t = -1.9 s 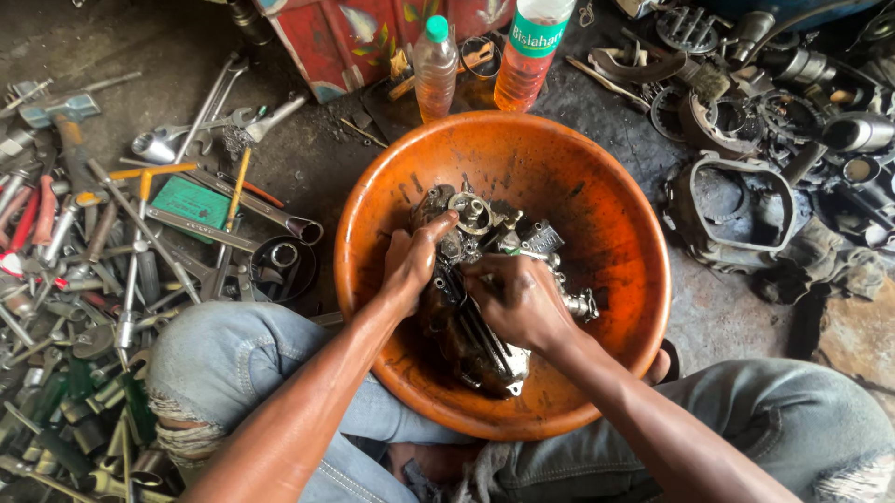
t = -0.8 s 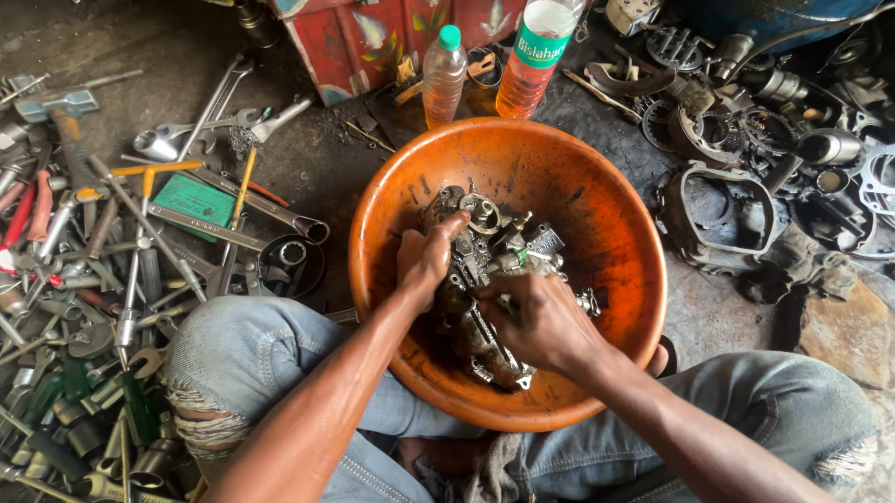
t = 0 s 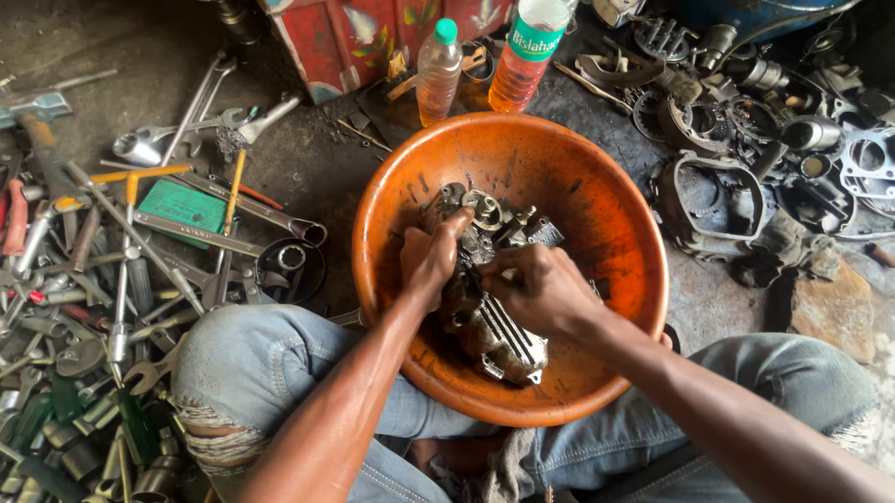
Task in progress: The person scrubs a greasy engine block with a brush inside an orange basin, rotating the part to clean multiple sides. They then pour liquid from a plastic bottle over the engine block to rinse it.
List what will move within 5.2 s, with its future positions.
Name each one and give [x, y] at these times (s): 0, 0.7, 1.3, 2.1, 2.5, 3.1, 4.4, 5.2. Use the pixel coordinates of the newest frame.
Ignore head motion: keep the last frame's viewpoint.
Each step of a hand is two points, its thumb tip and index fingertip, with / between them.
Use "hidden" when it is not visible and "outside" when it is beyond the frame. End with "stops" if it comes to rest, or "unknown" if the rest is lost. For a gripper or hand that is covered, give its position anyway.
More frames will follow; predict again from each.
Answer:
small scrubbing brush: [487, 275] [491, 265] [493, 261] [514, 280] [491, 284] [479, 273] [504, 306] [503, 296]
left hand: [463, 212]/[441, 254] [459, 207]/[447, 251] [459, 205]/[453, 249] [447, 212]/[446, 254] [452, 209]/[436, 248] [448, 211]/[441, 251] [454, 204]/[459, 233] [457, 206]/[447, 244]
right hand: [497, 282]/[482, 274] [501, 280]/[497, 266] [505, 275]/[497, 258] [520, 281]/[504, 279] [499, 282]/[491, 285] [489, 271]/[474, 271] [506, 296]/[491, 300] [506, 293]/[504, 294]

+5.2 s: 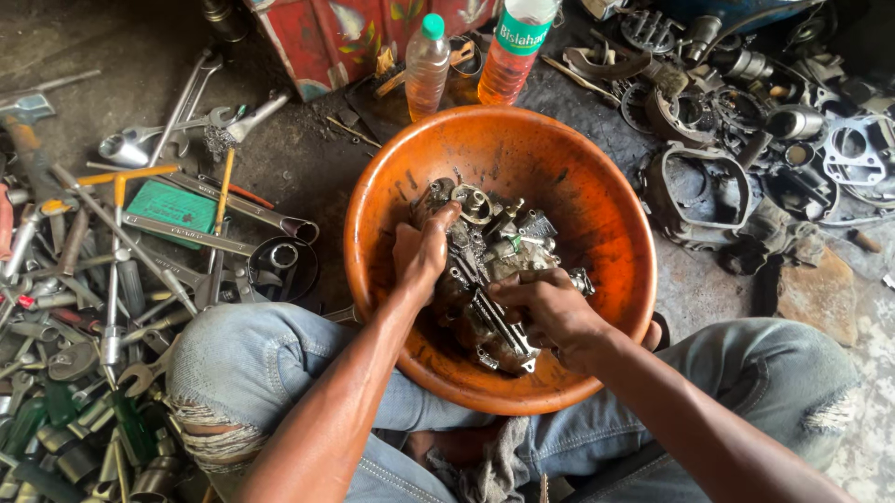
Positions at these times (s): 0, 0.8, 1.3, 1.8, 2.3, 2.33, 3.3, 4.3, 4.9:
small scrubbing brush: [498, 292] [495, 290] [490, 288] [491, 285] [492, 285] [492, 285] [482, 274] [506, 287] [493, 302]
left hand: [451, 203]/[442, 241] [449, 205]/[443, 230] [450, 205]/[440, 244] [446, 206]/[442, 230] [448, 206]/[444, 250] [447, 206]/[444, 249] [443, 211]/[433, 244] [456, 208]/[441, 217] [463, 205]/[439, 212]
right hand: [500, 289]/[499, 291] [493, 294]/[487, 284] [489, 289]/[483, 284] [493, 289]/[506, 280] [491, 287]/[486, 279] [490, 287]/[485, 278] [483, 281]/[478, 275] [503, 298]/[495, 290] [492, 305]/[487, 296]

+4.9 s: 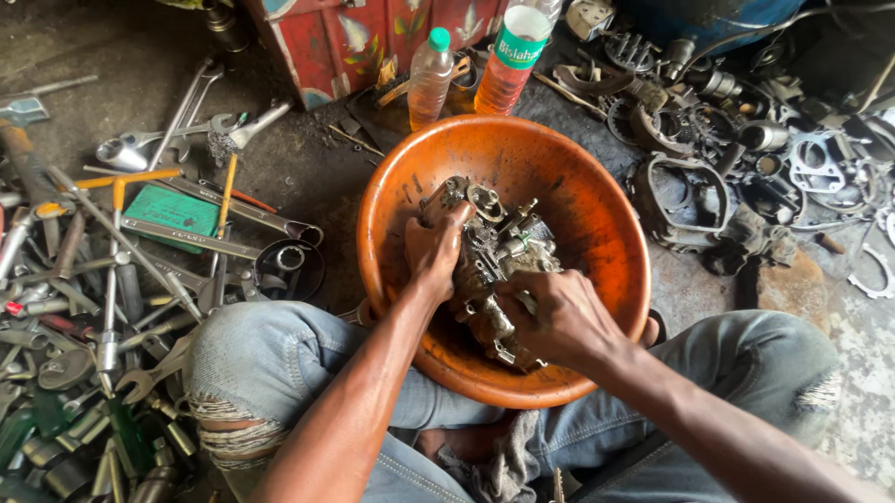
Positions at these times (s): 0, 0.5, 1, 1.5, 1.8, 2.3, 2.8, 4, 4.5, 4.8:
left hand: [465, 205]/[439, 214] [465, 211]/[448, 211] [446, 214]/[462, 202] [454, 210]/[438, 220] [446, 210]/[453, 213] [442, 216]/[452, 213] [447, 215]/[455, 216] [447, 214]/[452, 213] [451, 219]/[439, 236] [453, 217]/[438, 235]
right hand: [502, 295]/[495, 287] [501, 298]/[495, 287] [511, 319]/[495, 310] [500, 299]/[497, 288] [497, 293]/[500, 294] [494, 294]/[502, 299] [492, 297]/[488, 300] [493, 297]/[497, 305] [492, 293]/[497, 295] [491, 293]/[493, 297]

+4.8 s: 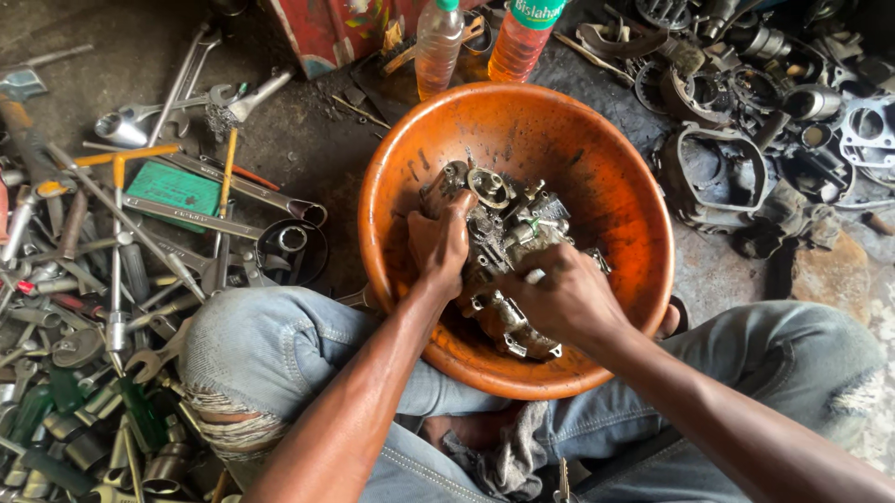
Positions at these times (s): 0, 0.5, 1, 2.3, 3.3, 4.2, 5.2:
small scrubbing brush: [509, 279] [504, 266] [483, 249] [528, 273] [533, 276] [521, 264] [494, 245]
left hand: [463, 197]/[447, 216] [465, 195]/[419, 224] [468, 198]/[451, 213] [478, 191]/[434, 216] [477, 197]/[416, 223] [468, 195]/[427, 217] [454, 189]/[465, 193]
right hand: [503, 281]/[505, 284] [509, 261]/[521, 281] [489, 257]/[492, 257] [524, 288]/[544, 284] [527, 286]/[530, 272] [521, 276]/[523, 262] [500, 252]/[500, 242]

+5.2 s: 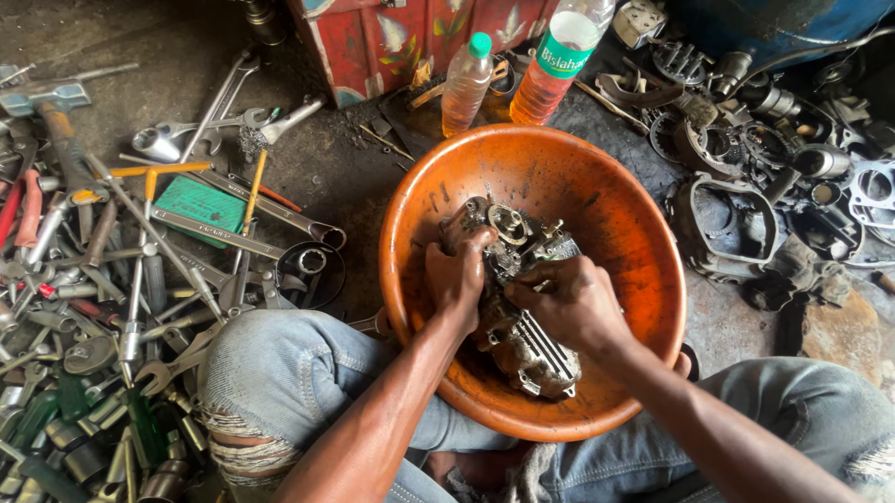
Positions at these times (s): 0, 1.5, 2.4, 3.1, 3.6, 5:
greasy metal engine block: [519, 295] [520, 296] [522, 297] [520, 295] [523, 298] [467, 268]
small scrubbing brush: [513, 285] [514, 287] [514, 288] [535, 287] [547, 283] [555, 225]
left hand: [477, 226]/[485, 230] [459, 231]/[459, 241] [482, 238]/[449, 245] [472, 230]/[462, 234] [484, 235]/[501, 228] [533, 173]/[522, 182]
right hand: [519, 293]/[519, 282] [516, 295]/[516, 285] [518, 297]/[517, 290] [534, 300]/[536, 284] [550, 293]/[546, 277] [574, 242]/[560, 226]

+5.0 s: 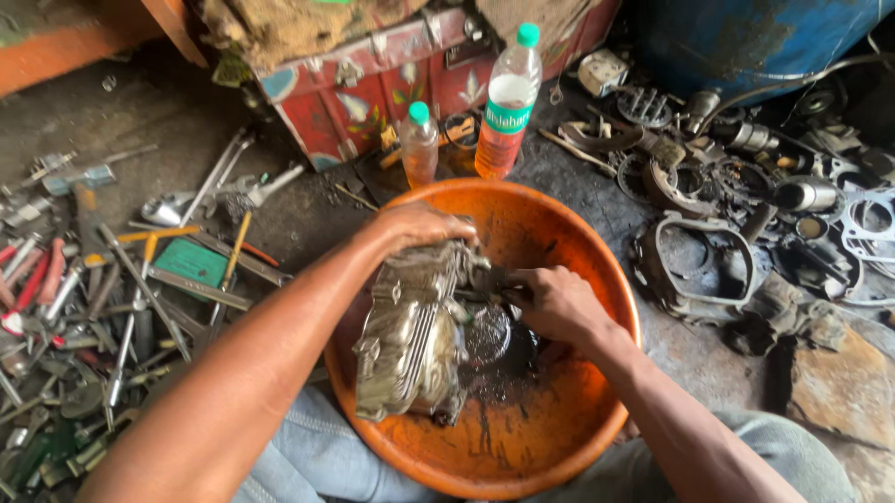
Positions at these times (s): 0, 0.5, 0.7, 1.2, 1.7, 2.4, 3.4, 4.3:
greasy metal engine block: [417, 327] [441, 321] [441, 317] [438, 318] [435, 316] [444, 317] stops
small scrubbing brush: [498, 282] [526, 251] [518, 247] [509, 248] [498, 249] [491, 249] [507, 236] [505, 237]
left hand: [474, 232]/[472, 239] [496, 269]/[495, 245] [488, 291]/[494, 248] [486, 289]/[466, 225] [491, 281]/[474, 229] [497, 280]/[487, 243] [495, 278]/[479, 260] [491, 279]/[480, 239]
right hand: [516, 299]/[505, 283] [534, 262]/[526, 248] [527, 257]/[515, 243] [529, 252]/[508, 238] [530, 255]/[499, 238] [514, 263]/[488, 238] [514, 238]/[513, 238] [513, 249]/[504, 237]

